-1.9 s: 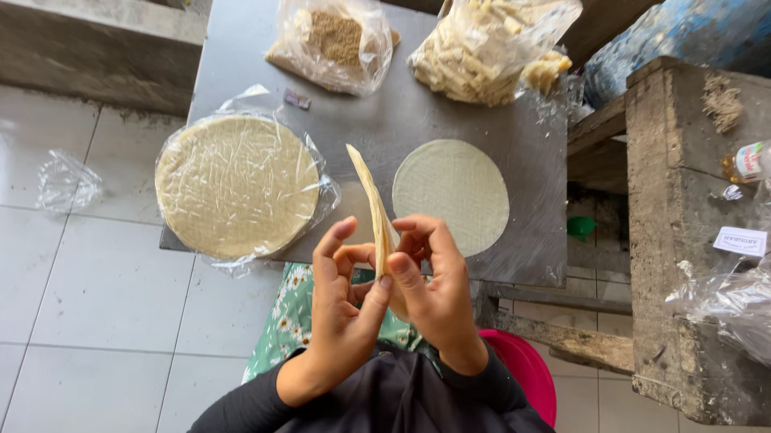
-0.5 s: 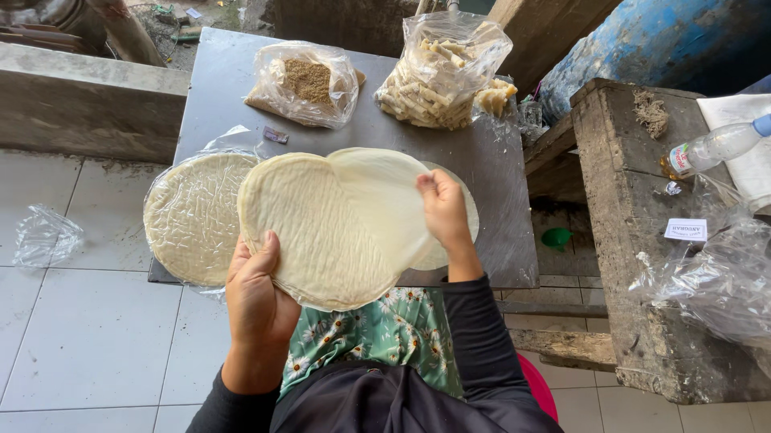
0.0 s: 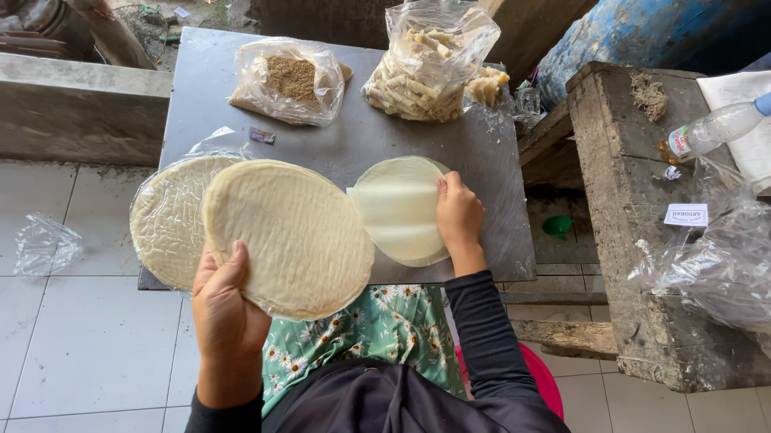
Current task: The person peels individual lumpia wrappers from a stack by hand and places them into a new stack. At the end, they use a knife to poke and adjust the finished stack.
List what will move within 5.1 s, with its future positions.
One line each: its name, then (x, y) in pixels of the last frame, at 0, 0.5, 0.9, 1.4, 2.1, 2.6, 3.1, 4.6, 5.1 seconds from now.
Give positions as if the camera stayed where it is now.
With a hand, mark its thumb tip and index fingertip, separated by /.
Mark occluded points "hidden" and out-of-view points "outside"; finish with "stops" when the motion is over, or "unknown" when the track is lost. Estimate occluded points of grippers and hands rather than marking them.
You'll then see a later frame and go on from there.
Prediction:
stack of round lumpia wrappers: (288, 239) (263, 239) (288, 237) (338, 230) (364, 231) (361, 233) (356, 236) stops
left hand: (236, 244)/(236, 217) (228, 253)/(221, 219) (260, 247)/(254, 215) (314, 238)/(307, 202) (369, 258)/(352, 219) (370, 264)/(347, 221) (366, 268)/(343, 224) (366, 271)/(339, 226) (374, 278)/(340, 226)
right hand: (439, 180)/(446, 185) (447, 181)/(455, 188) (446, 182)/(457, 187) (352, 295)/(361, 256) (390, 265)/(387, 259) (395, 264)/(387, 266) (384, 280)/(381, 277) (389, 277)/(382, 276) (376, 276)/(376, 259)

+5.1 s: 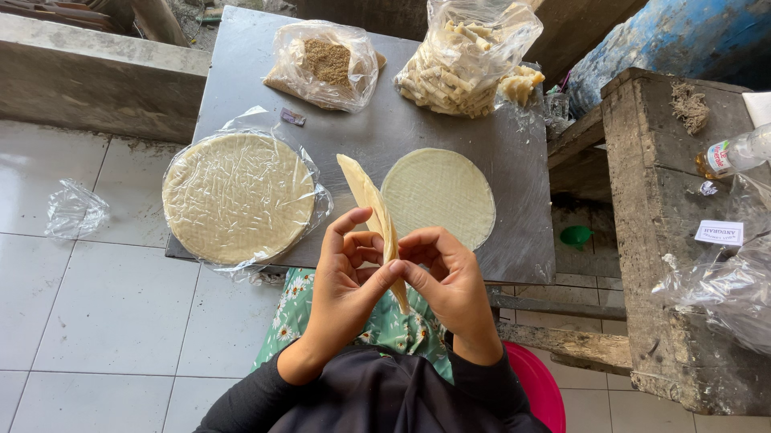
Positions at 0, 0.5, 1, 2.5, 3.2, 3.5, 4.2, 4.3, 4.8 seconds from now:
stack of round lumpia wrappers: (379, 224) (373, 225) (374, 226) (368, 227) (362, 232) (362, 227) (320, 226) (330, 219) (331, 246)
thin round lumpia wrapper: hidden hidden hidden hidden hidden hidden (326, 236) (326, 242) (360, 233)
left hand: (398, 266)/(368, 213) (379, 252)/(359, 209) (380, 252)/(359, 209) (371, 252)/(352, 211) (382, 274)/(339, 208) (388, 280)/(342, 211) (328, 253)/(287, 212) (316, 254)/(294, 213) (313, 265)/(300, 221)
right hand: (400, 265)/(401, 249) (400, 286)/(401, 267) (405, 278)/(401, 271) (402, 280)/(399, 280) (398, 268)/(398, 270) (393, 277)/(395, 252) (344, 243)/(338, 231) (323, 253)/(327, 237) (385, 202)/(374, 210)

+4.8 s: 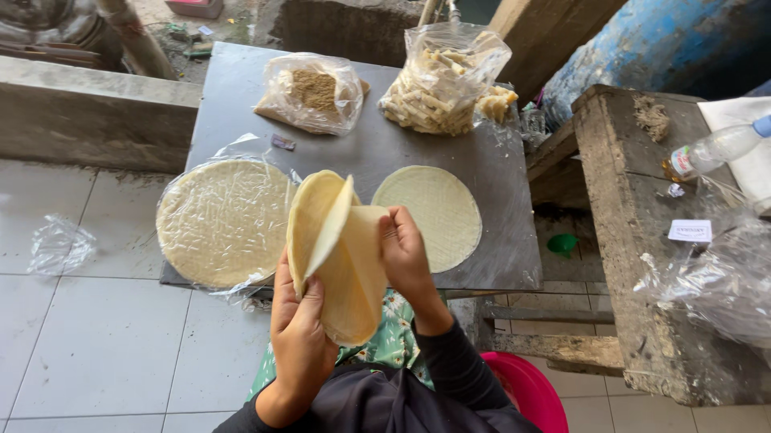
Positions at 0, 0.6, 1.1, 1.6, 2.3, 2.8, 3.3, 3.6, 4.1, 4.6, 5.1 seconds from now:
stack of round lumpia wrappers: (330, 259) (312, 247) (155, 249) (184, 233) (230, 225) (342, 227) (372, 239) (377, 246) (402, 249) stops
thin round lumpia wrapper: (360, 243) (422, 206) (476, 206) (415, 218) (424, 219) (430, 216) stops
left hand: (314, 277)/(300, 236) (238, 249)/(258, 238) (84, 281)/(88, 250) (130, 256)/(121, 227) (183, 254)/(182, 224) (323, 254)/(309, 218) (356, 269)/(348, 226) (372, 266)/(353, 227) (403, 276)/(368, 224) (403, 280)/(366, 226) (411, 280)/(374, 225)
right hand: (381, 214)/(370, 223) (463, 168)/(460, 187) (484, 161)/(475, 162) (444, 182)/(445, 186) (454, 187)/(463, 194) (445, 198)/(457, 190) (365, 269)/(369, 230) (388, 282)/(390, 245) (427, 268)/(417, 267) (423, 273)/(413, 274) (422, 276)/(417, 264)

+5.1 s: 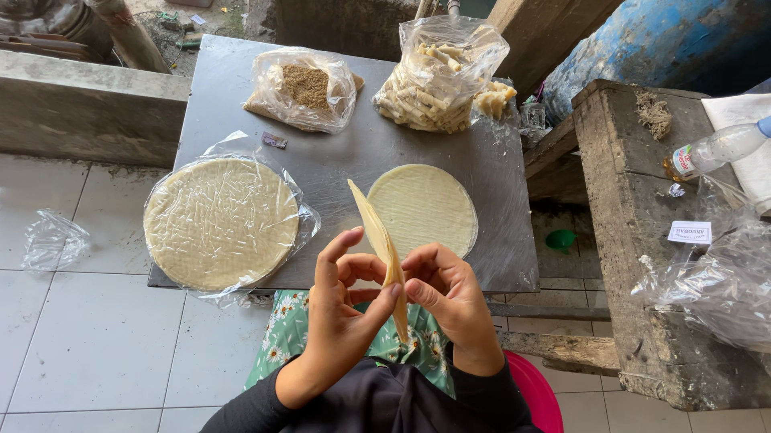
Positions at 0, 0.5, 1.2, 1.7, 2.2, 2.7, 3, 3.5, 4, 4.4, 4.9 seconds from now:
stack of round lumpia wrappers: (385, 253) (379, 253) (369, 247) (370, 248) (368, 248) (360, 248) (364, 238) (329, 247) (318, 247) (309, 256) (305, 254)
thin round lumpia wrapper: hidden hidden hidden hidden hidden hidden hidden (349, 245) (337, 242) (338, 250) (310, 252)
left hand: (398, 286)/(359, 230) (390, 281)/(349, 224) (362, 280)/(324, 219) (364, 274)/(325, 218) (360, 272)/(321, 217) (352, 267)/(312, 216) (372, 282)/(323, 218) (341, 286)/(291, 230) (328, 288)/(279, 233) (318, 295)/(270, 237) (294, 277)/(291, 249)
right hand: (409, 282)/(405, 269) (409, 284)/(401, 273) (379, 313)/(380, 271) (391, 299)/(393, 279) (402, 284)/(395, 283) (394, 296)/(392, 290) (392, 288)/(390, 284) (354, 277)/(354, 275) (344, 261)/(344, 255) (354, 227)/(360, 235) (306, 259)/(319, 251)

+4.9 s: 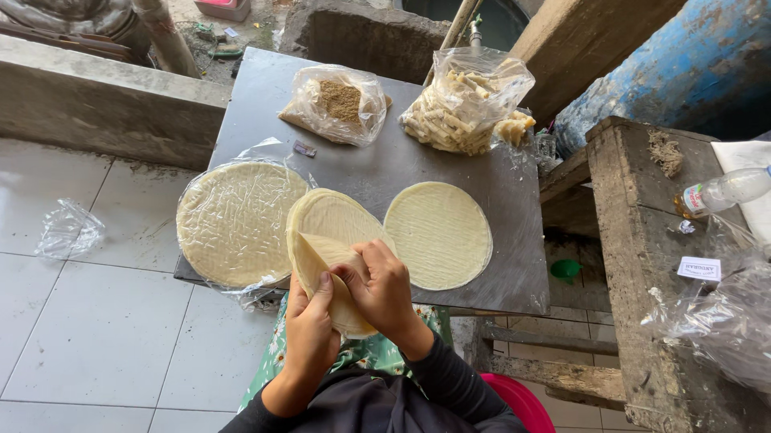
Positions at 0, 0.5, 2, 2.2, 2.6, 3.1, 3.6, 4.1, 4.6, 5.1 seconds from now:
stack of round lumpia wrappers: (334, 255) (370, 269) (190, 261) (199, 261) (199, 260) (225, 255) (244, 249) (314, 239) (369, 236) (388, 240)
thin round lumpia wrapper: (343, 253) (402, 248) (524, 233) (522, 212) (436, 222) (444, 227) (445, 224) (453, 219) stops
left hand: (323, 276)/(321, 249) (346, 272)/(355, 247) (108, 283)/(133, 248) (121, 280)/(145, 249) (127, 280)/(149, 249) (158, 271)/(175, 242) (181, 263)/(200, 240) (282, 271)/(286, 246) (347, 261)/(333, 221) (373, 268)/(353, 225)
right hand: (340, 258)/(351, 252) (396, 250)/(392, 252) (590, 187)/(572, 196) (532, 187)/(522, 190) (481, 186)/(469, 187) (456, 193)/(464, 197) (459, 195)/(468, 195) (447, 202)/(457, 192) (360, 280)/(365, 237) (381, 292)/(396, 239)

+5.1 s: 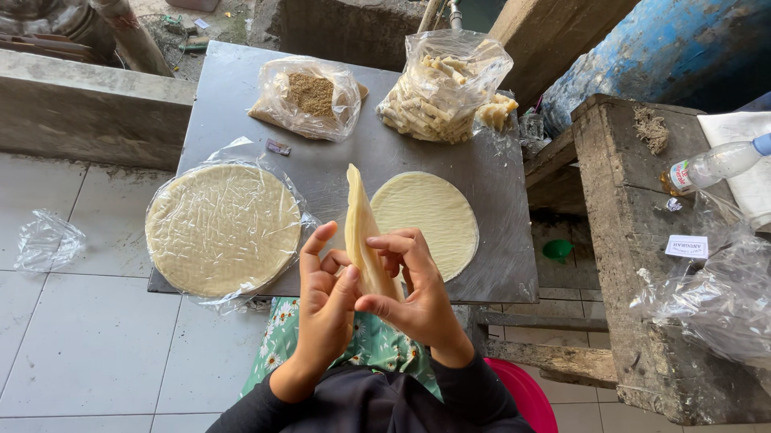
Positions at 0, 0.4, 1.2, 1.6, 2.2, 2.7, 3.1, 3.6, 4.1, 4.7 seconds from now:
stack of round lumpia wrappers: (365, 243) (361, 247) (337, 246) (147, 273) (175, 273) (205, 266) (242, 261) (319, 254) (332, 252) (339, 280)
thin round lumpia wrapper: hidden (402, 242) (432, 226) (506, 215) (408, 225) (419, 225) (422, 226) (421, 235) stops
left hand: (352, 272)/(329, 228) (354, 276)/(322, 235) (269, 274)/(240, 232) (107, 310)/(43, 305) (132, 305)/(46, 319) (157, 295)/(72, 298) (196, 284)/(126, 279) (308, 268)/(267, 234) (345, 279)/(304, 240) (332, 304)/(301, 265)
right hand: (358, 300)/(371, 243) (416, 240)/(410, 240) (486, 199)/(475, 199) (522, 191)/(511, 182) (433, 187)/(431, 182) (441, 195)/(450, 194) (443, 196)/(454, 198) (438, 218)/(450, 207) (369, 268)/(368, 267) (354, 265)/(346, 259)

